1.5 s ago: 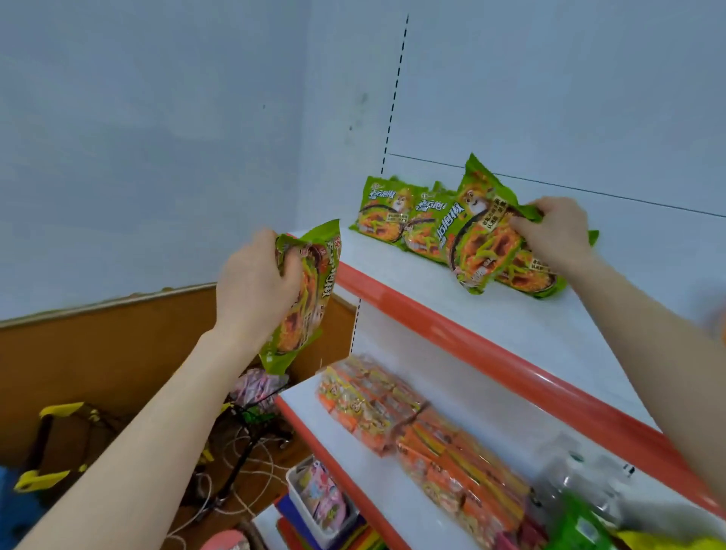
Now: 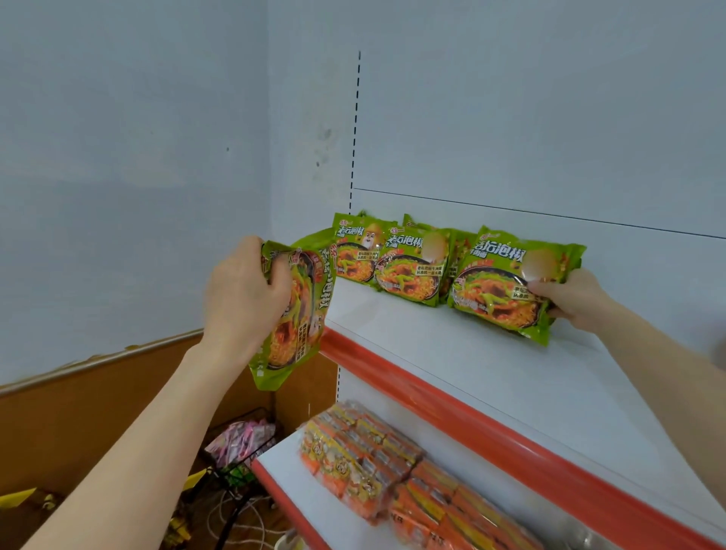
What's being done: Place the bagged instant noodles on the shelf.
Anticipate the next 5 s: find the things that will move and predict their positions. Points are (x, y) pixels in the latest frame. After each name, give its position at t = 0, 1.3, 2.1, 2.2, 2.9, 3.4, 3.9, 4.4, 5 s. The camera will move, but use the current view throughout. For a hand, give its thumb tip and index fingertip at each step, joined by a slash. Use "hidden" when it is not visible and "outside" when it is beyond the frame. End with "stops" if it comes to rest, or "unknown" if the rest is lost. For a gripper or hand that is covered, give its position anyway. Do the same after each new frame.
green instant noodle bag: (297, 308) (270, 292) (326, 211) (341, 210) (348, 252) stops
left hand: (277, 247)/(265, 264) (236, 245)/(236, 251) (271, 236)/(262, 237) (307, 267)/(302, 261) (320, 291)/(311, 311) (320, 284)/(307, 301) (172, 385)/(161, 408) outside outside
right hand: (526, 289)/(537, 286) (292, 198)/(313, 238) (349, 206)/(359, 202) (355, 203)/(367, 200) (360, 237)/(375, 226) (346, 212)/(356, 209) (152, 277)/(160, 276) (74, 549)/(87, 542) outside

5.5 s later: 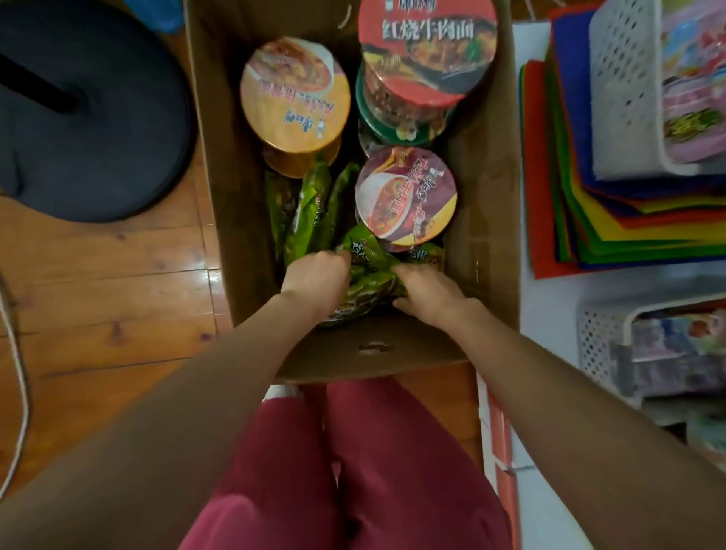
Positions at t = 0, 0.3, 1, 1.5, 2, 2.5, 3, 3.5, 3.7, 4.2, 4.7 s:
green instant noodle bag: (363, 297) (359, 304) (401, 342) hidden hidden hidden hidden hidden hidden hidden hidden
green instant noodle bag: hidden (345, 278) (368, 255) hidden hidden hidden hidden hidden hidden hidden hidden
left hand: (340, 267)/(338, 257) (329, 267)/(339, 268) (287, 267)/(322, 249) unknown
right hand: (394, 300)/(393, 273) (398, 291)/(385, 275) (479, 312)/(456, 294) unknown

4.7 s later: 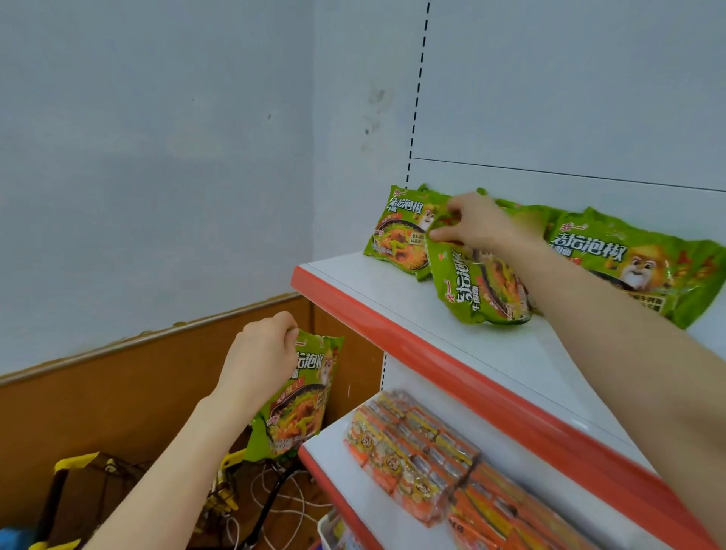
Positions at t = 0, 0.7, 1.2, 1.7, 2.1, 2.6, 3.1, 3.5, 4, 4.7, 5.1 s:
green instant noodle bag: (481, 278) (486, 257) (486, 258) (487, 252) stops
green instant noodle bag: (297, 397) (303, 394) (297, 384) (352, 377) (505, 349) (623, 279) (600, 291) (605, 288) (599, 280) stops
left hand: (291, 321)/(295, 327) (297, 320)/(303, 324) (281, 314)/(290, 322) (257, 289)/(271, 296) (426, 263)/(410, 222) (570, 385)/(525, 374) (569, 388)/(522, 387) (578, 394)/(530, 363) (354, 487)/(348, 489) outside outside
right hand: (426, 234)/(440, 230) (534, 215)/(538, 233) (543, 217)/(566, 211) (376, 354)/(375, 341) (576, 365)/(579, 344) (684, 276)/(688, 260) (643, 283)/(661, 275) (699, 248)/(725, 227) (373, 286)/(385, 268) (226, 527)/(233, 504) outside

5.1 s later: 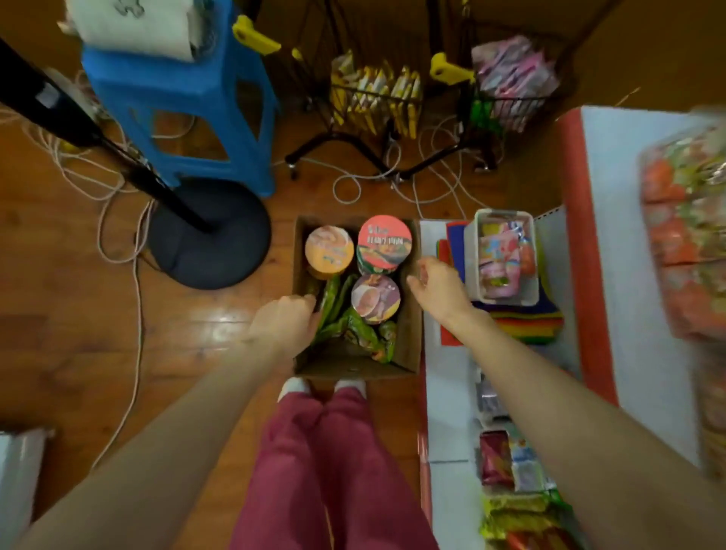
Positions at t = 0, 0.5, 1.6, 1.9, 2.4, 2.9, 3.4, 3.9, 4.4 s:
green instant noodle bag: (365, 333) (365, 333) (363, 333) (367, 329) (408, 283) outside hidden hidden hidden
green instant noodle bag: (329, 301) (329, 301) (328, 292) (328, 275) (344, 153) hidden hidden hidden hidden
left hand: (320, 304)/(309, 295) (329, 316)/(319, 309) (320, 302)/(318, 298) (321, 291)/(315, 280) (326, 191)/(321, 160) unknown
right hand: (411, 275)/(417, 266) (377, 337)/(384, 335) (381, 340)/(380, 340) (388, 334)/(391, 337) (454, 282)/(444, 272) unknown

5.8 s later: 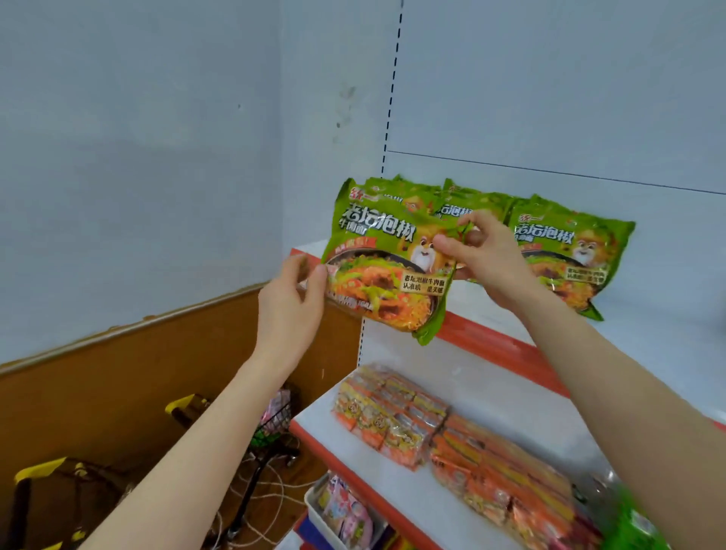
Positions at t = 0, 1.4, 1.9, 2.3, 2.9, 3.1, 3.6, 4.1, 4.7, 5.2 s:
green instant noodle bag: (391, 259) (450, 236) stops
left hand: (320, 263)/(309, 250) (371, 337)/(360, 326) (241, 499)/(226, 489) outside outside outside outside outside outside outside
right hand: (435, 241)/(454, 228) (395, 222)/(396, 216) (237, 404)/(232, 387) outside/(245, 544) outside outside outside outside outside outside

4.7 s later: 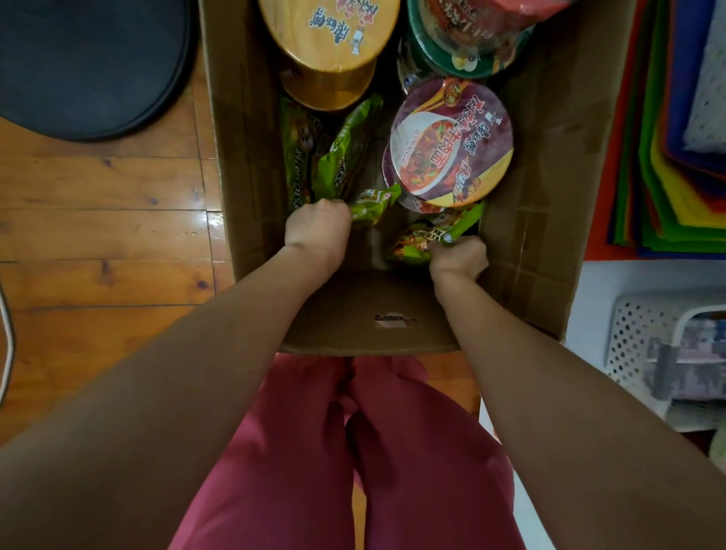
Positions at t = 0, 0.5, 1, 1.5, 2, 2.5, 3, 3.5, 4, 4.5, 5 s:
green instant noodle bag: (433, 236) (468, 244) hidden hidden hidden hidden hidden hidden hidden hidden hidden
green instant noodle bag: (370, 205) (389, 196) hidden hidden hidden hidden hidden hidden hidden hidden hidden
right hand: (432, 240)/(451, 242) (473, 253)/(497, 252) unknown

